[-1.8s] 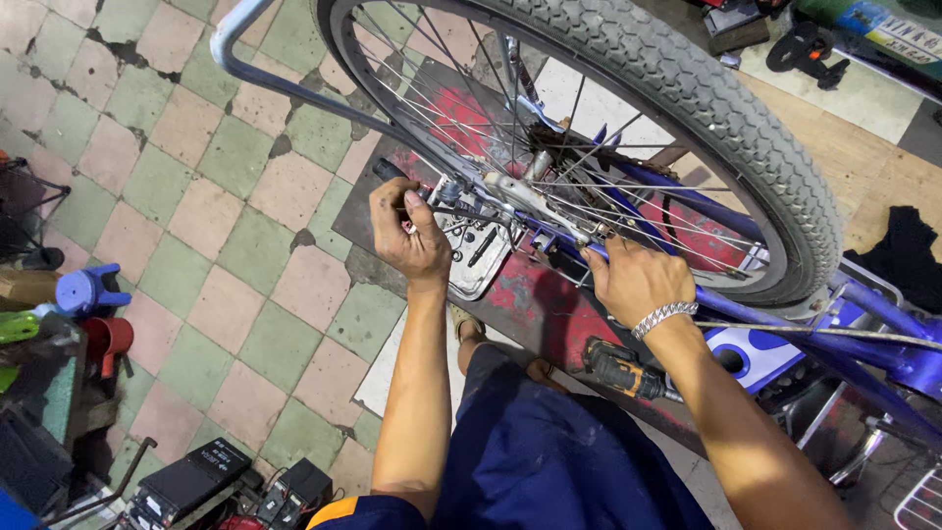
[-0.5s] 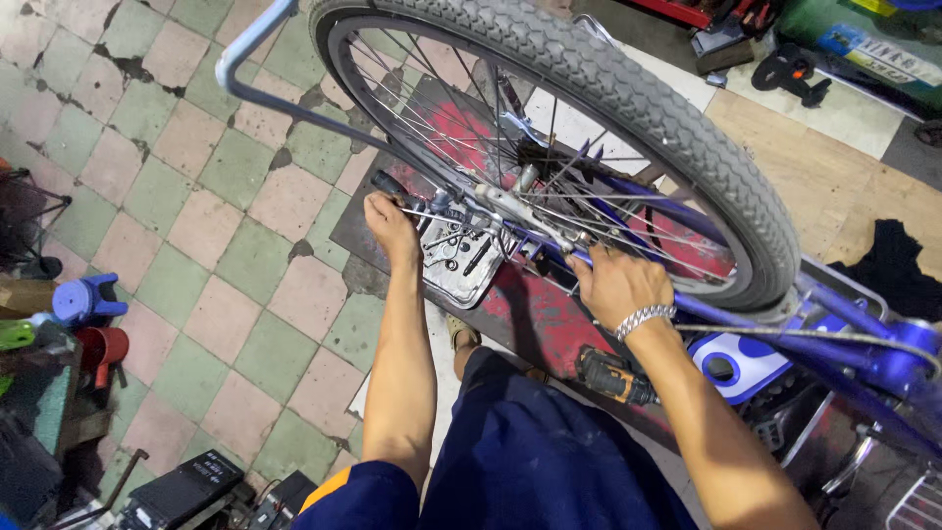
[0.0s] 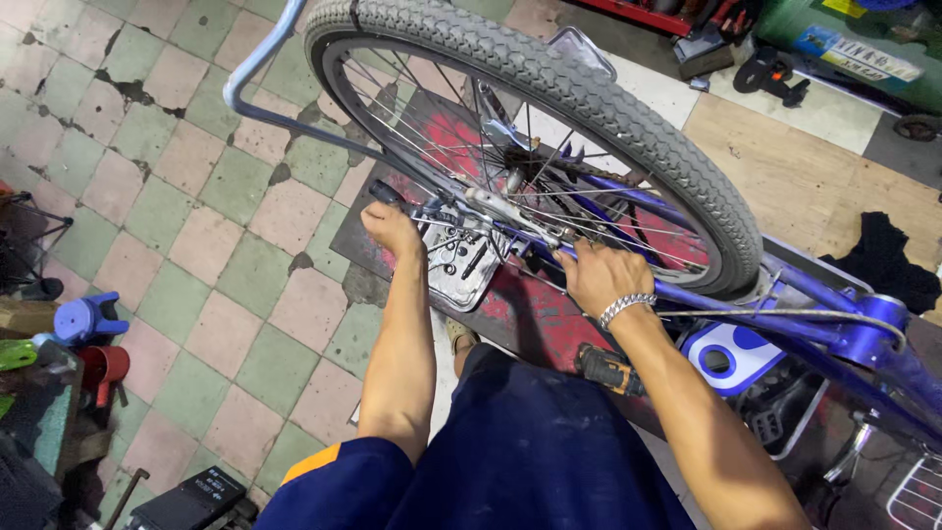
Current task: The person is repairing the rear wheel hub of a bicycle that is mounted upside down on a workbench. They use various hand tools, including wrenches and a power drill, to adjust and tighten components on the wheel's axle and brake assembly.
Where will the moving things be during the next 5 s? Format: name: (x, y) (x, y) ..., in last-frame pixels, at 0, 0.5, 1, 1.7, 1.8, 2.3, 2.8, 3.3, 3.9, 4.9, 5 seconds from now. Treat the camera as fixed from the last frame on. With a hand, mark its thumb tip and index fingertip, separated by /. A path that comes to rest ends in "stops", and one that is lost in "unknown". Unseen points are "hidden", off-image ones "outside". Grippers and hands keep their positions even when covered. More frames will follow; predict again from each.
silver combination wrench: (446, 225) (442, 218) (447, 226) (435, 234) (438, 234) (452, 233) (457, 234) (510, 270) (508, 267) (447, 247) (460, 256)
left hand: (361, 185)/(377, 191) (356, 176)/(374, 186) (374, 177)/(405, 202) (356, 232)/(388, 227) (359, 228)/(392, 223) (390, 217)/(416, 216) (397, 212)/(417, 216) (505, 255)/(526, 269) (541, 289)/(541, 298) (398, 211)/(418, 222) (444, 243)/(460, 253)
right hand: (559, 252)/(582, 248) (557, 245)/(583, 247) (564, 257)/(587, 250) (574, 253)/(601, 253) (575, 253)/(603, 254) (573, 255)/(601, 253) (574, 260)/(601, 261) (572, 259)/(597, 255) (565, 258)/(591, 249) (558, 268)/(581, 254) (539, 302)/(547, 295)

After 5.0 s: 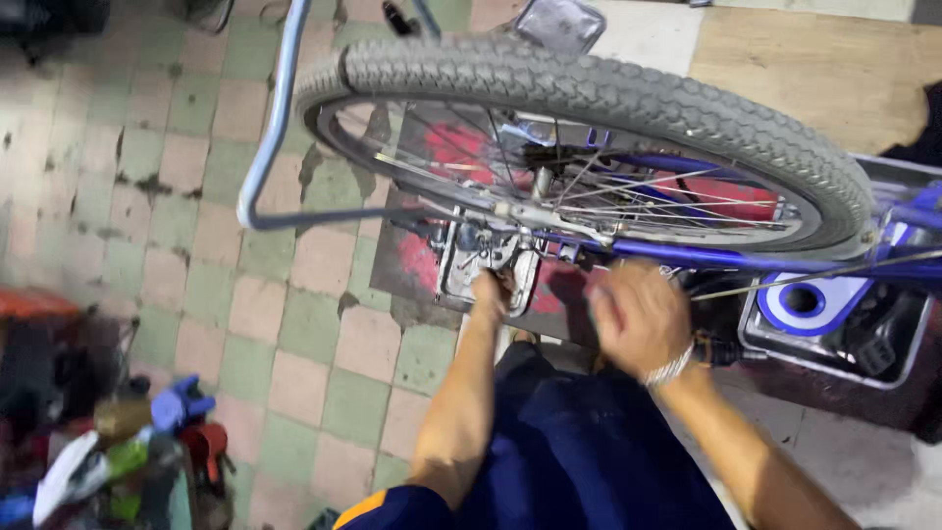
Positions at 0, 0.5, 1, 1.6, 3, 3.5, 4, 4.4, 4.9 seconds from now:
silver combination wrench: (495, 258) (578, 284) (533, 285) (483, 276) (589, 306) (500, 286) (530, 280) (586, 293) (526, 298)
left hand: (474, 248)/(494, 254) (597, 305)/(605, 317) (533, 325)/(531, 291) (461, 276)/(464, 277) (524, 309)/(520, 304) (490, 314)/(487, 287) (522, 268)/(530, 290) (547, 307)/(545, 307) (542, 324)/(534, 292)
right hand: (595, 291)/(602, 281) (572, 287)/(590, 275) (527, 309)/(539, 297) (420, 341)/(426, 307) (630, 328)/(624, 323) (440, 315)/(471, 292) (506, 279)/(531, 257) (593, 308)/(606, 305) (507, 346)/(532, 315)

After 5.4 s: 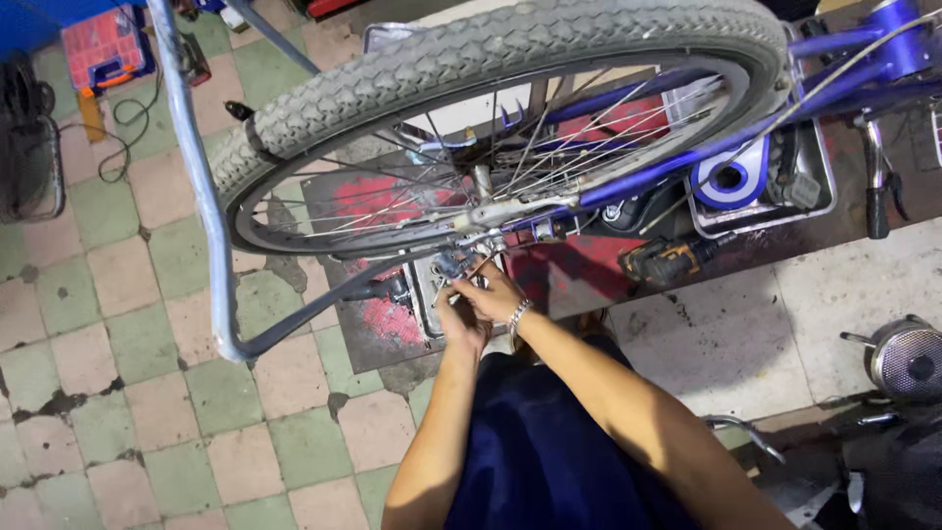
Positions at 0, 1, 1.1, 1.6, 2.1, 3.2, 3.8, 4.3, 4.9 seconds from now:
silver combination wrench: (471, 272) (478, 276) (456, 285) (526, 255) (502, 259) (517, 253) (506, 293) (557, 306) (552, 313)
small metal axle nut: (499, 244) (501, 244) (502, 243) (505, 243) (499, 236) (502, 237) (555, 274) (583, 269) (525, 290)
left hand: (448, 270)/(469, 274) (478, 298)/(472, 289) (434, 298)/(442, 292) (553, 260)/(552, 282) (536, 282)/(520, 269) (552, 276)/(537, 250) (486, 296)/(499, 297) (538, 297)/(524, 273) (524, 285)/(516, 285)
right hand: (447, 270)/(454, 260) (500, 317)/(504, 299) (499, 320)/(503, 316) (513, 250)/(530, 246) (496, 292)/(515, 254) (528, 273)/(544, 263) (528, 273)/(516, 289) (552, 263)/(543, 290) (511, 295)/(526, 321)

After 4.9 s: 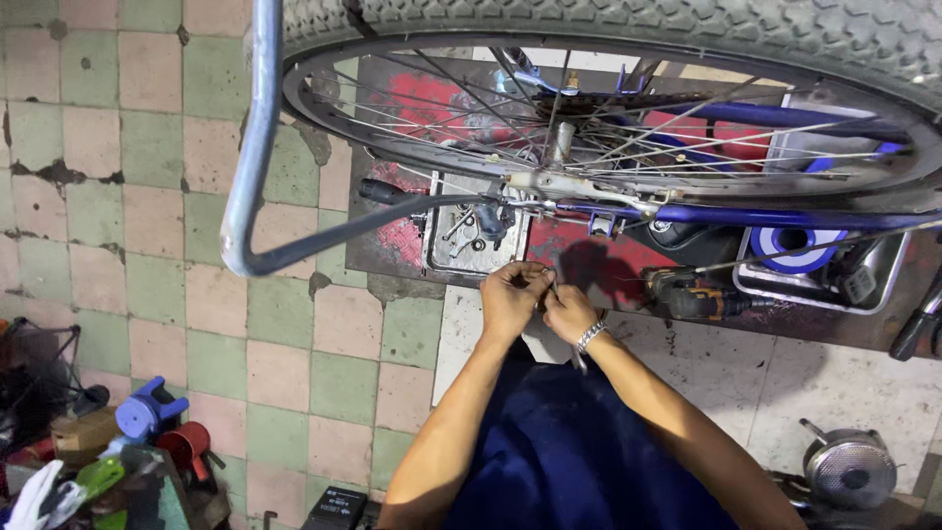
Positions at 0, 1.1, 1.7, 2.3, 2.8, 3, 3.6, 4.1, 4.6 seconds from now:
silver combination wrench: (567, 312) (563, 365) (572, 319) (559, 252) stops
socket ratchet with black and red handle: hidden hidden hidden hidden (414, 222) (417, 232) (424, 267) (430, 300) (630, 315)
small slim metal wrench: hidden hidden hidden hidden (404, 222) (418, 231) (412, 274) (415, 298) (537, 260)
left hand: (550, 270)/(542, 266) (531, 301)/(522, 298) (516, 315)/(511, 313) (453, 222)/(447, 212) (418, 221)/(406, 220) (434, 231)/(415, 233) (431, 241)/(416, 241) (431, 304)/(429, 297) (547, 273)/(543, 290)
right hand: (533, 274)/(537, 306) (541, 325)/(531, 342) (553, 309)/(542, 317) (555, 282)/(549, 286) (520, 329)/(514, 330) (519, 334)/(517, 335) (520, 329)/(518, 324) (481, 346)/(494, 318) (608, 316)/(613, 325)

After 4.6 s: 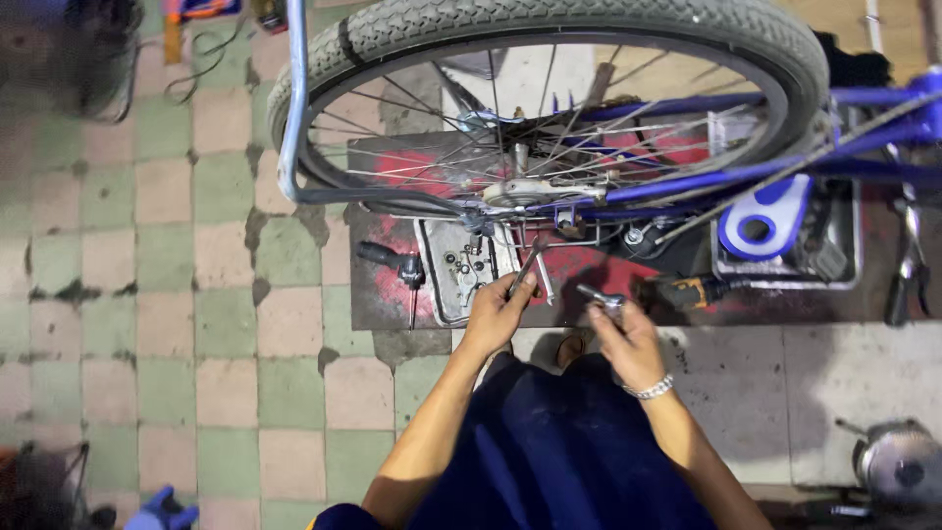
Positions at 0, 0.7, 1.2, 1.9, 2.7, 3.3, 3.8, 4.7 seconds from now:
socket ratchet with black and red handle: (615, 311) (652, 294) (670, 297) (608, 274) (597, 244) (600, 281) (600, 248) (589, 281)
small slim metal wrench: (523, 272) (543, 246) (570, 248) (544, 244) (531, 248) (541, 245) (534, 245) (518, 245)
left hand: (532, 281)/(533, 299) (538, 270)/(535, 248) (578, 267)/(570, 223) (558, 236)/(551, 221) (544, 237)/(536, 229) (552, 240)/(550, 234) (543, 239)/(537, 230) (528, 236)/(536, 252)
right hand: (596, 314)/(602, 323) (635, 267)/(625, 274) (655, 256)/(656, 271) (613, 216)/(598, 239) (575, 236)/(587, 225) (590, 240)/(592, 258) (565, 251)/(579, 261) (553, 273)/(552, 269)

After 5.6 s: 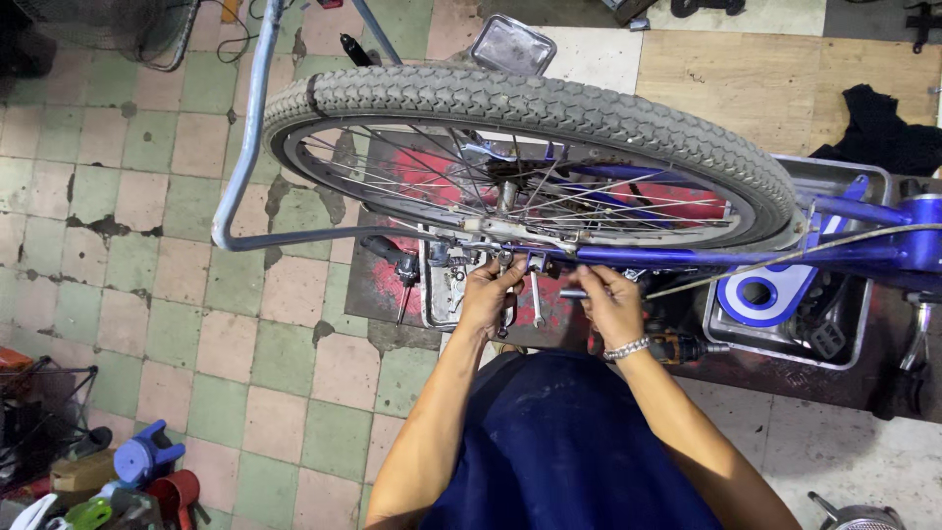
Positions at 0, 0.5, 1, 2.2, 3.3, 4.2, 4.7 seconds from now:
socket ratchet with black and red handle: (596, 314) (575, 299) (576, 310) (591, 322) (575, 338) (599, 313) (604, 314)
small slim metal wrench: (511, 280) (522, 287) (526, 291) (524, 282) hidden (530, 267) (535, 277)
left hand: (523, 265)/(526, 259) (532, 259)/(532, 268) (537, 259)/(536, 269) (538, 271)/(542, 265) (525, 273)/(526, 289) (538, 265)/(544, 246) (544, 276)/(540, 257)
right hand: (580, 269)/(571, 277) (558, 258)/(559, 272) (567, 267)/(567, 274) (600, 266)/(588, 294) (571, 293)/(587, 305) (603, 263)/(593, 281) (607, 257)/(593, 286)

